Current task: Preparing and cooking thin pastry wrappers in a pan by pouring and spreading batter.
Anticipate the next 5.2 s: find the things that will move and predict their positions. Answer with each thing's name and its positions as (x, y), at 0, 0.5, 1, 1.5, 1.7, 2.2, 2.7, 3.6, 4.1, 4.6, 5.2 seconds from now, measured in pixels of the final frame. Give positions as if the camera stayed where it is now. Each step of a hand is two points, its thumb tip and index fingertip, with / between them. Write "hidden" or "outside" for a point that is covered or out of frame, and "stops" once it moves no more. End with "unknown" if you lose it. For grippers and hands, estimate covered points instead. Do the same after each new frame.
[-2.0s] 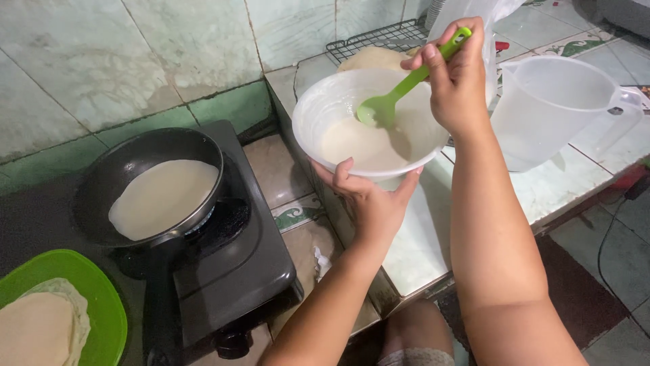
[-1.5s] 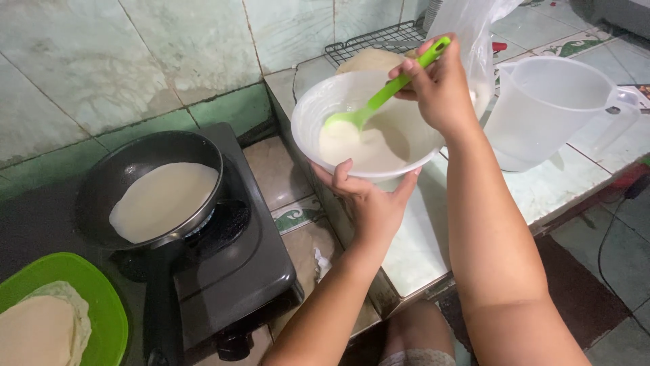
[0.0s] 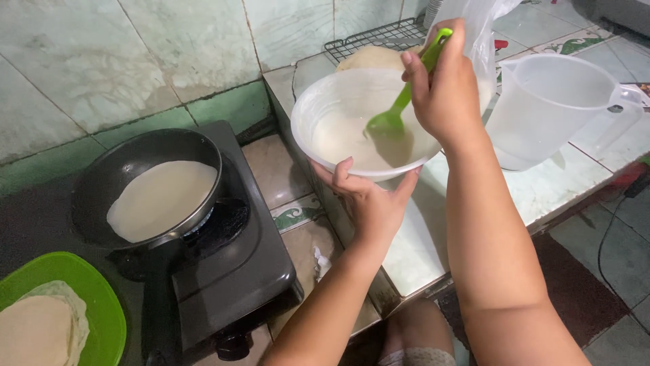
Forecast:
green plastic ladle: (405, 95) (384, 103) (382, 109) (423, 106) (420, 97) (389, 115) (427, 103) (429, 105) (400, 108) (424, 104) (416, 107)
right hand: (408, 54)/(436, 41) (390, 62)/(412, 54) (391, 61)/(386, 98) (428, 35)/(426, 83) (425, 37)/(422, 80) (388, 72)/(392, 102) (440, 37)/(429, 85) (435, 43)/(430, 86) (399, 62)/(404, 94) (428, 45)/(426, 86) (413, 50)/(419, 87)

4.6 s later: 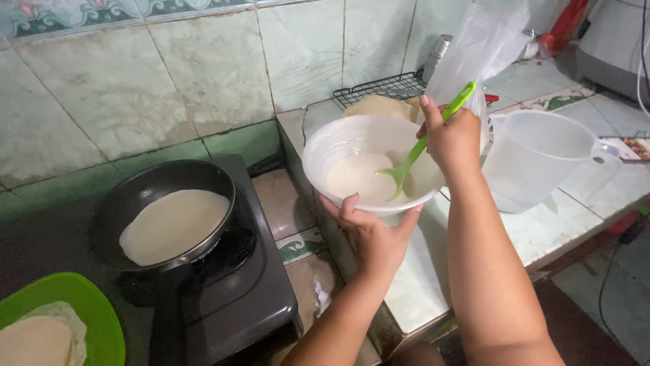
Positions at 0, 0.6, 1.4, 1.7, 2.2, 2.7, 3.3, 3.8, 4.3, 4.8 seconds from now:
green plastic ladle: (419, 147) (412, 150) (417, 150) (394, 145) (417, 144) (396, 151) (410, 128) (385, 140) (374, 155) (419, 155)
right hand: (422, 98)/(421, 132) (409, 103)/(415, 133) (413, 109)/(420, 133) (391, 129)/(396, 138) (409, 106)/(415, 128) (406, 110)/(406, 134) (421, 100)/(420, 116) (377, 122)/(391, 133) (372, 137)/(376, 148) (444, 92)/(436, 136)

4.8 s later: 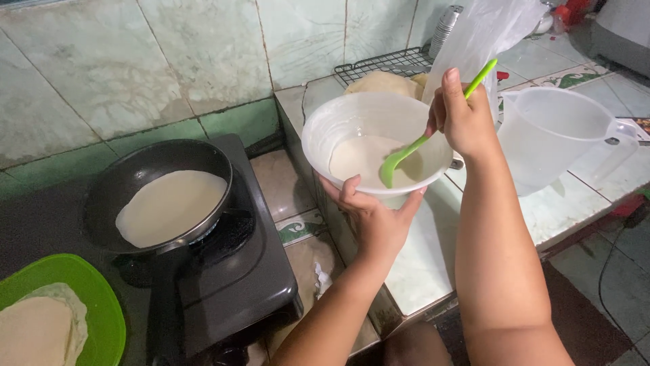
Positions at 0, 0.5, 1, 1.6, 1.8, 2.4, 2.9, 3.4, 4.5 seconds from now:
green plastic ladle: (426, 137) (381, 134) (406, 128) (394, 136) (393, 125) (398, 113) (395, 125) (377, 131) (397, 115)
right hand: (456, 68)/(445, 117) (373, 129)/(379, 138) (385, 106)/(401, 122) (406, 86)/(399, 123) (414, 79)/(403, 107) (396, 93)/(402, 109) (367, 120)/(392, 120) (356, 137)/(368, 133) (384, 100)/(399, 109)

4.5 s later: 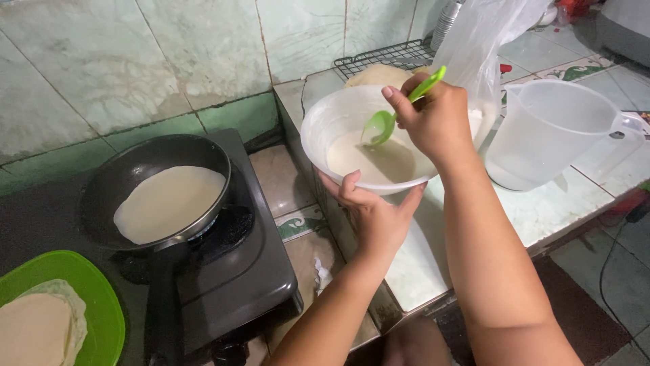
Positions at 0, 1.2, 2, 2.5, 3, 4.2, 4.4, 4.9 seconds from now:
green plastic ladle: (398, 108) (365, 124) (407, 113) (392, 120) (380, 114) (400, 101) (417, 109) (395, 108)
right hand: (385, 92)/(400, 101) (360, 128)/(360, 125) (413, 87)/(424, 81) (400, 106)/(411, 95) (389, 107)/(401, 96) (406, 92)/(425, 79) (417, 89)/(441, 73) (393, 98)/(395, 100)

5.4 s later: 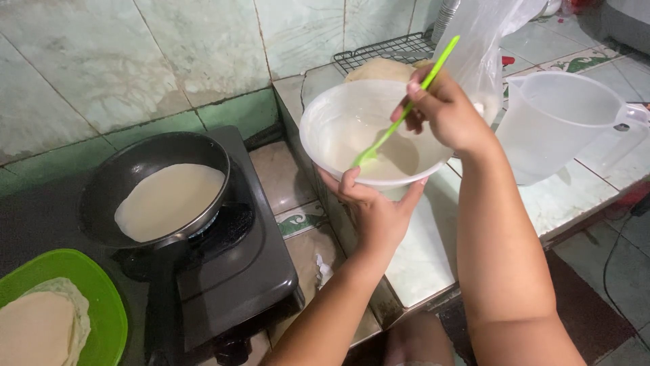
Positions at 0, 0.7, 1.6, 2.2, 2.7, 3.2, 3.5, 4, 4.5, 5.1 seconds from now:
green plastic ladle: (402, 115) (383, 114) (408, 115) (409, 99) (413, 88) (406, 104) (426, 114) (415, 108) (423, 90) (418, 106)
right hand: (412, 85)/(413, 87) (384, 106)/(386, 109) (406, 91)/(407, 105) (432, 70)/(427, 77) (437, 66)/(433, 74) (413, 82)/(410, 93) (433, 81)/(428, 96) (438, 74)/(432, 83) (452, 55)/(445, 68) (425, 77)/(421, 94)

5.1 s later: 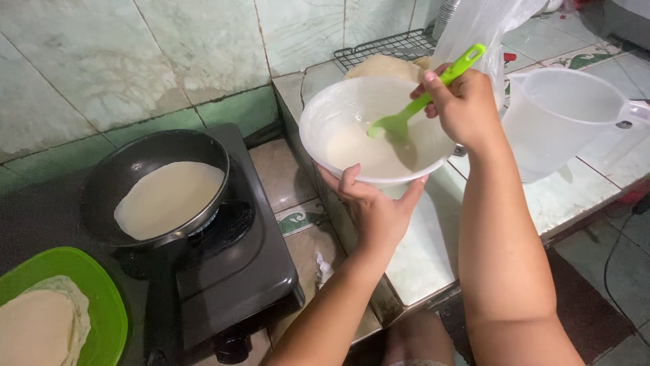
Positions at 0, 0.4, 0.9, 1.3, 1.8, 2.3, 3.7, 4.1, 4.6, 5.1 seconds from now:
green plastic ladle: (419, 102) (412, 116) (416, 94) (425, 84) (398, 107) (400, 119) (425, 104) (418, 104) (405, 122) (421, 94)
right hand: (426, 72)/(422, 90) (421, 86)/(413, 101) (443, 57)/(433, 74) (449, 54)/(438, 69) (395, 93)/(394, 100) (411, 90)/(403, 102) (428, 64)/(426, 83) (417, 77)/(419, 90) (417, 82)/(411, 103) (457, 46)/(432, 82)

